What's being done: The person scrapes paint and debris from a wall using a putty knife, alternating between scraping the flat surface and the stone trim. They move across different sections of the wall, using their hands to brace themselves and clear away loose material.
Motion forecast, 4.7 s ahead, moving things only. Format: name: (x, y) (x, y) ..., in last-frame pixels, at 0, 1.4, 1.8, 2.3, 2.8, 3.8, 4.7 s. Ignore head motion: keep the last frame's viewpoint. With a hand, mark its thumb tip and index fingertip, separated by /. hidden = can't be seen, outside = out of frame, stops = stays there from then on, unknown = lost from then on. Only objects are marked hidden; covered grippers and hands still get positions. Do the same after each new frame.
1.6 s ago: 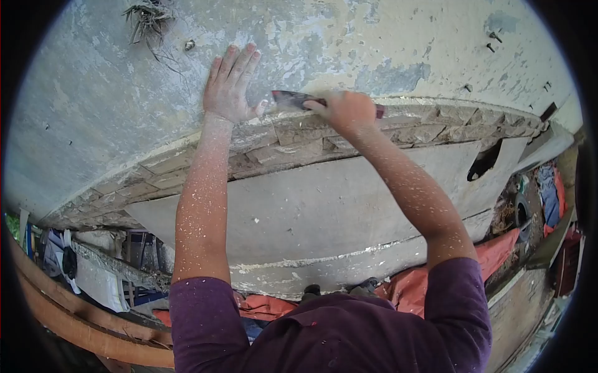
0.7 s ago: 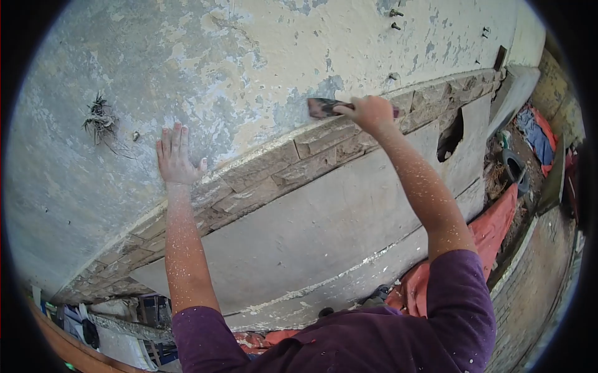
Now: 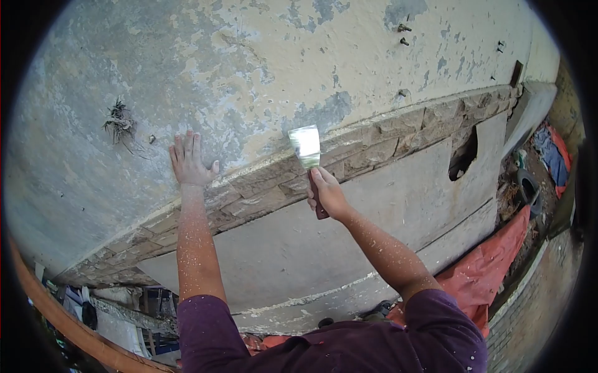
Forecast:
putty knife with dark red handle: (311, 166) (268, 80) (297, 113) (305, 143) (312, 126) (333, 99) (337, 15)
left hand: (213, 160)/(196, 132) (213, 159)/(198, 132) (213, 159)/(198, 132) (212, 159)/(198, 133) (211, 161)/(195, 134) (244, 114)/(230, 84) (242, 117)/(229, 86)
right hand: (313, 169)/(309, 182) (269, 77)/(268, 103) (302, 108)/(288, 128) (311, 140)/(299, 155) (317, 120)/(305, 138) (338, 89)/(325, 106) (338, 6)/(336, 30)

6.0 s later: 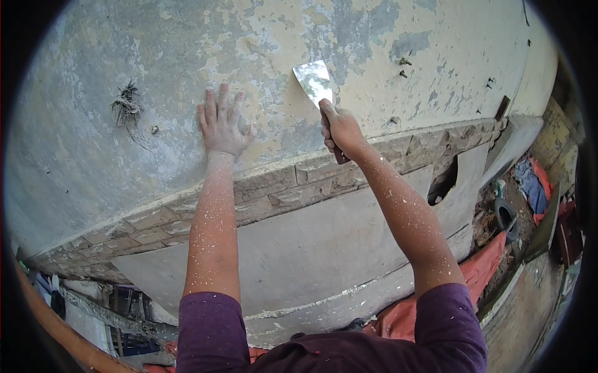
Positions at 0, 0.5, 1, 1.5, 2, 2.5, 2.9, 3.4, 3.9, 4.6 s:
putty knife with dark red handle: (324, 105) (315, 123) (306, 120) (302, 138) (303, 162) (304, 164) (307, 167) (324, 142) (335, 130) (333, 118)
right hand: (324, 101)/(326, 124) (314, 118)/(312, 139) (304, 113)/(303, 135) (302, 134)/(298, 156) (303, 157)/(300, 173) (305, 159)/(299, 176) (308, 162)/(303, 178) (331, 139)/(317, 155) (342, 129)/(325, 139) (336, 115)/(327, 133)

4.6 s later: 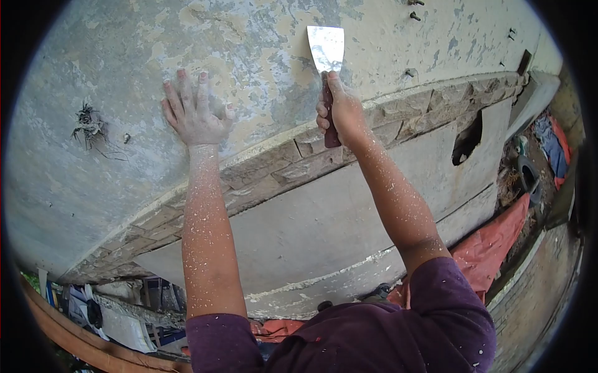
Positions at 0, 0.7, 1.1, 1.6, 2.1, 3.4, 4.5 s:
putty knife with dark red handle: (329, 78) (343, 140) (343, 120) (350, 103) (360, 111) (357, 114) (350, 114)
left hand: (225, 99)/(204, 69) (286, 86)/(260, 55) (290, 84)/(265, 58) (290, 86)/(263, 58) (289, 84)/(264, 57) (288, 88)/(264, 59) (352, 125)/(339, 119)
right hand: (333, 74)/(324, 99) (346, 135)/(336, 151) (345, 118)/(330, 135) (356, 98)/(342, 116) (364, 103)/(353, 122) (355, 103)/(353, 123) (353, 111)/(335, 116)

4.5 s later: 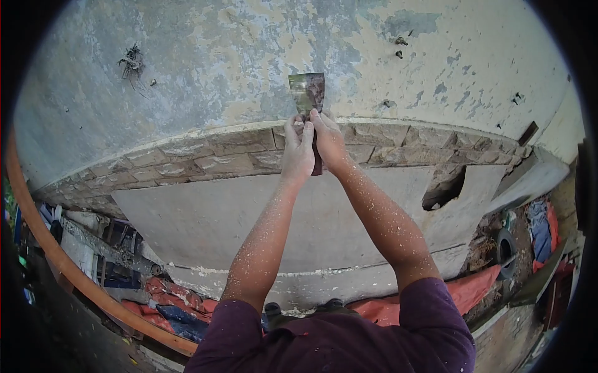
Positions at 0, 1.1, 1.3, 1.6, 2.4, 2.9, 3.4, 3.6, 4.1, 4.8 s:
putty knife with dark red handle: (311, 116) (300, 115) (293, 66) (287, 75) (247, 118) (262, 119) (281, 116) (264, 121) (305, 117) (314, 120)
left hand: (305, 122)/(303, 118) (298, 111)/(305, 131) (292, 72)/(298, 96) (285, 79)/(293, 103) (247, 120)/(229, 126) (267, 119)/(249, 124) (284, 120)/(262, 122) (271, 122)/(251, 129) (310, 121)/(290, 124) (320, 122)/(300, 129)

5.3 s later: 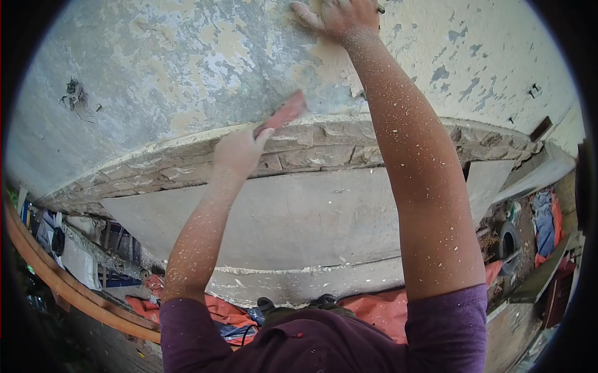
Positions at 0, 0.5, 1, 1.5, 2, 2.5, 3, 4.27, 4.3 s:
putty knife with dark red handle: (267, 126) (253, 107) (233, 104) (267, 93) (244, 74) (260, 55) (317, 33) (204, 65) (196, 52)
left hand: (270, 130)/(253, 141) (258, 109)/(243, 128) (233, 107)/(220, 128) (269, 95)/(250, 120) (251, 74)/(236, 102) (265, 53)/(235, 83) (321, 36)/(290, 57) (192, 51)/(215, 88) (186, 43)/(209, 79)
right hand: (295, 2)/outside (295, 3)/outside outside outside (418, 0)/outside unknown

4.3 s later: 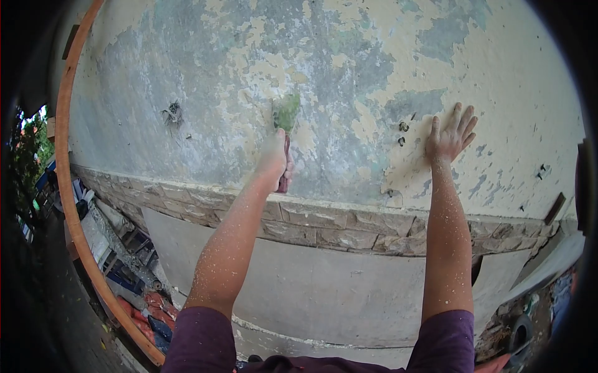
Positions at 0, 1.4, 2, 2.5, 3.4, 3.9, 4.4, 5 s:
putty knife with dark red handle: (284, 137) (250, 125) (239, 96) (244, 20) (252, 5) (251, 9) outside (204, 0)
left hand: (279, 128)/(288, 159) (247, 117)/(255, 129) (243, 105)/(245, 101) (237, 67)/(213, 39) (241, 55)/(212, 28) unknown

